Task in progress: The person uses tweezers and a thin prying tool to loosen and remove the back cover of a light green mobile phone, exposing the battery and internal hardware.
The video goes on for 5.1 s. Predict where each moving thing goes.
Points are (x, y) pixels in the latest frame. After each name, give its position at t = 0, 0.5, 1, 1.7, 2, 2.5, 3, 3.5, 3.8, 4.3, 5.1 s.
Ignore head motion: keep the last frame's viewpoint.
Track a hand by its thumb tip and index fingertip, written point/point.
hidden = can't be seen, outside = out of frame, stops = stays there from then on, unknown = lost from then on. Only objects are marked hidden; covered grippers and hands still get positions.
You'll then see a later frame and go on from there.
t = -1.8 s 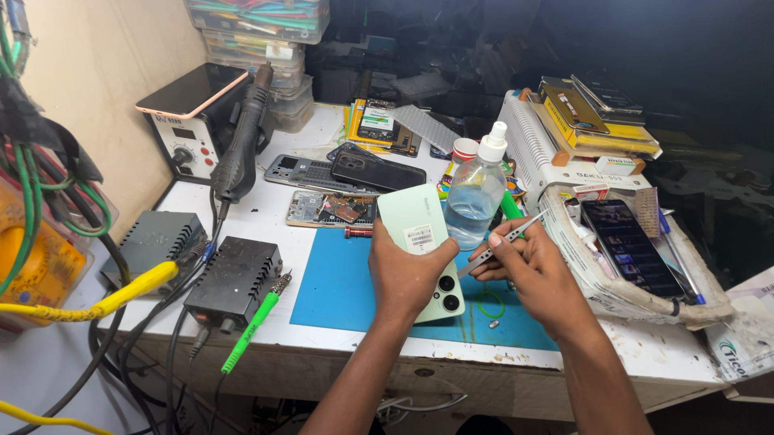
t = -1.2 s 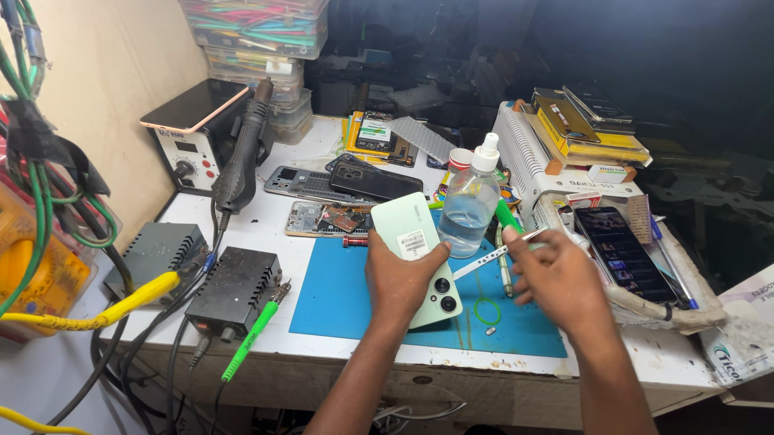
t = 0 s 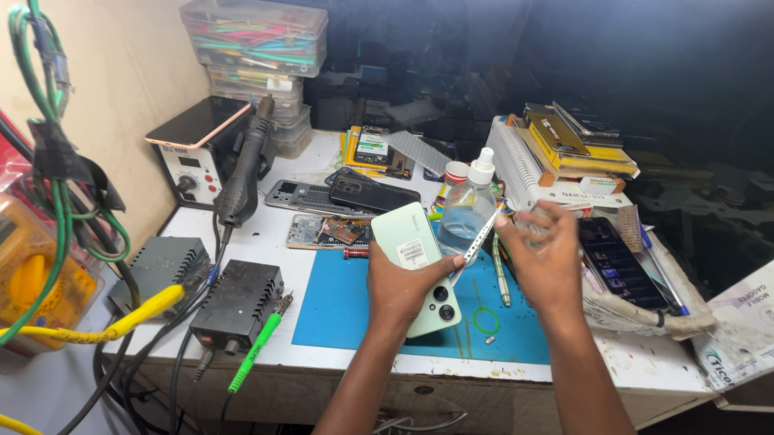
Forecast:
perforated metal tweezers: (479, 242) (474, 237) (467, 234) (462, 235) (461, 234) (453, 223) (462, 229) (497, 261) (499, 269) (504, 286) (503, 294)
clear spray bottle with white nozzle: (469, 210) (485, 181) (519, 268) (491, 296) (489, 296) (498, 222) (477, 215) stops
left hand: (462, 261)/(406, 232) (458, 258)/(405, 230) (450, 253)/(403, 231) (447, 248)/(401, 227) (445, 247)/(400, 230) (438, 242)/(404, 228) (446, 247)/(410, 229) (459, 267)/(407, 233) (462, 272)/(411, 233) stops
right hand: (500, 219)/(536, 199) (500, 147)/(497, 136) (489, 241)/(486, 185) (455, 299)/(439, 259) (455, 296)/(441, 256) (523, 170)/(534, 156) (482, 242)/(478, 241) (476, 277)/(473, 269) (476, 282)/(473, 274) (480, 297)/(478, 291) (478, 305)/(475, 302)

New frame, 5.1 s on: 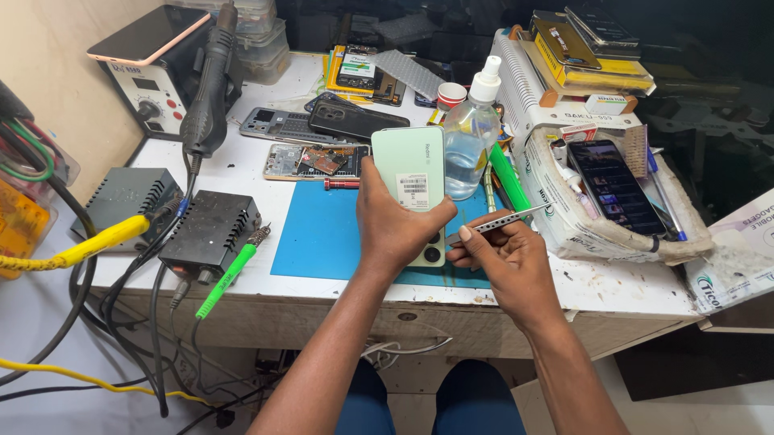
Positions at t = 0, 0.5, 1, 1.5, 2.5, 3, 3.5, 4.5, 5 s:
light green phone body: (409, 198) (409, 197) (417, 200) (416, 200) (399, 188) (407, 191) (424, 197) (410, 193) (407, 192)
light green phone back cover: (409, 196) (408, 194) (417, 198) (416, 197) (398, 186) (406, 190) (424, 196) (409, 191) (404, 188)
perforated metal tweezers: (495, 224) (505, 226) (499, 221) (499, 228) (495, 245) (504, 227) (498, 234) (497, 236) (504, 250)
right hand: (468, 235)/(465, 233) (485, 220)/(479, 224) (477, 221)/(478, 227) (479, 224)/(479, 229) (479, 242)/(481, 245) (481, 222)/(485, 226) (476, 234)/(480, 240) (479, 230)/(483, 238) (481, 242)/(484, 242)

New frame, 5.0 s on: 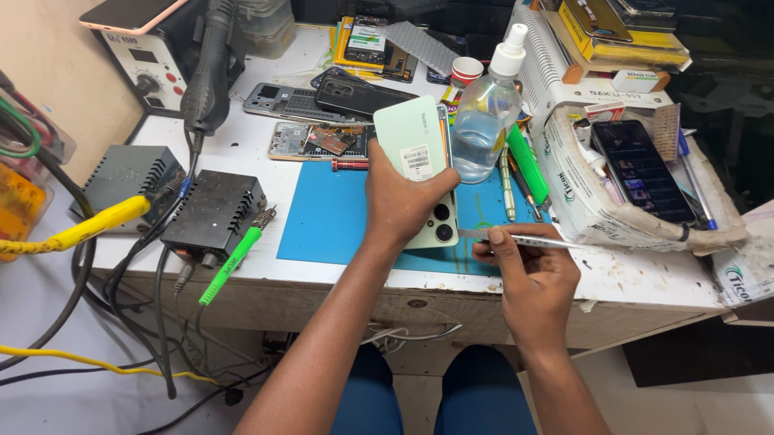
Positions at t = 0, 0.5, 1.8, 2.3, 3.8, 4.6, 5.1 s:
light green phone body: (417, 175) (421, 177) (431, 183) (435, 184) (439, 183) (431, 181) (432, 184)
light green phone back cover: (414, 172) (417, 172) (430, 181) (434, 182) (437, 180) (429, 180) (431, 182)
perforated metal tweezers: (520, 239) (524, 226) (508, 210) (499, 202) (497, 209) (518, 226) (516, 229)
left hand: (457, 171)/(408, 142) (459, 174)/(410, 141) (477, 186)/(423, 145) (479, 190)/(427, 144) (475, 190)/(425, 144) stops
right hand: (496, 230)/(499, 230) (498, 218)/(498, 217) (482, 212)/(479, 214) (484, 205)/(479, 209) (478, 209)/(471, 224) (511, 217)/(506, 229) (505, 221)/(499, 233)

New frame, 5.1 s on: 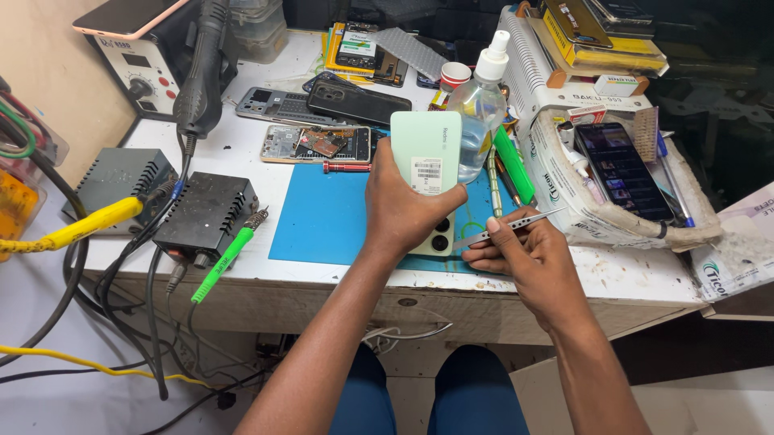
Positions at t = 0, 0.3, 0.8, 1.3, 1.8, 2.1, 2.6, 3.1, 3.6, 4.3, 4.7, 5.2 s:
light green phone body: (424, 185) (425, 185) (416, 182) (414, 178) (398, 171) (392, 171) stops
light green phone back cover: (423, 182) (424, 183) (415, 179) (411, 175) (393, 168) (385, 167) (388, 167) (382, 166) (384, 165) (379, 164) (378, 163) (361, 161)
perforated metal tweezers: (505, 228) (502, 228) (505, 229) (508, 234) (502, 232) (500, 231) (500, 229) (499, 222) (494, 222) (485, 232) (458, 230) (515, 218)
left hand: (462, 188)/(414, 145) (461, 189)/(414, 147) (457, 184)/(410, 146) (452, 177)/(403, 144) (432, 160)/(384, 138) (421, 154)/(374, 131) (422, 153)/(367, 132) (418, 151)/(366, 131) (420, 152)/(368, 131) (412, 149)/(345, 127) (406, 142)/(354, 133) (390, 140)/(372, 129)
right hand: (495, 220)/(490, 233) (488, 223)/(483, 234) (488, 222)/(487, 233) (488, 225)/(483, 236) (480, 221)/(479, 229) (476, 219)/(469, 228) (478, 215)/(472, 222) (484, 209)/(476, 219) (478, 210)/(472, 218) (459, 217)/(458, 221) (435, 221)/(432, 224) (513, 197)/(488, 201)

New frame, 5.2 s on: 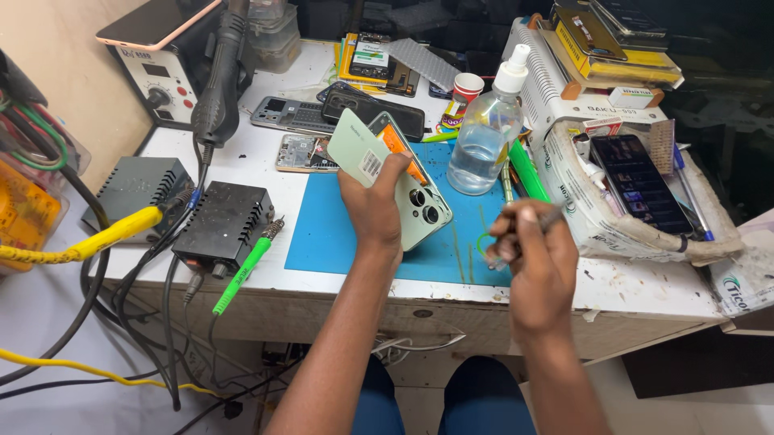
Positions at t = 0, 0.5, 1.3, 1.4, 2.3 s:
light green phone body: (402, 182) (414, 185) (451, 187) (453, 188) (485, 175)
light green phone back cover: (375, 173) (387, 174) (359, 184) (356, 183) (350, 240)
perforated metal tweezers: (530, 232) (479, 213) (529, 211) (534, 215) (565, 220)
left hand: (404, 153)/(386, 141) (413, 166)/(403, 143) (336, 169)/(387, 131) (333, 169)/(379, 131) (323, 219)/(267, 197)
right hand: (528, 211)/(502, 214) (458, 211)/(455, 235) (496, 215)/(481, 231) (500, 215)/(487, 235) (528, 213)/(514, 237)

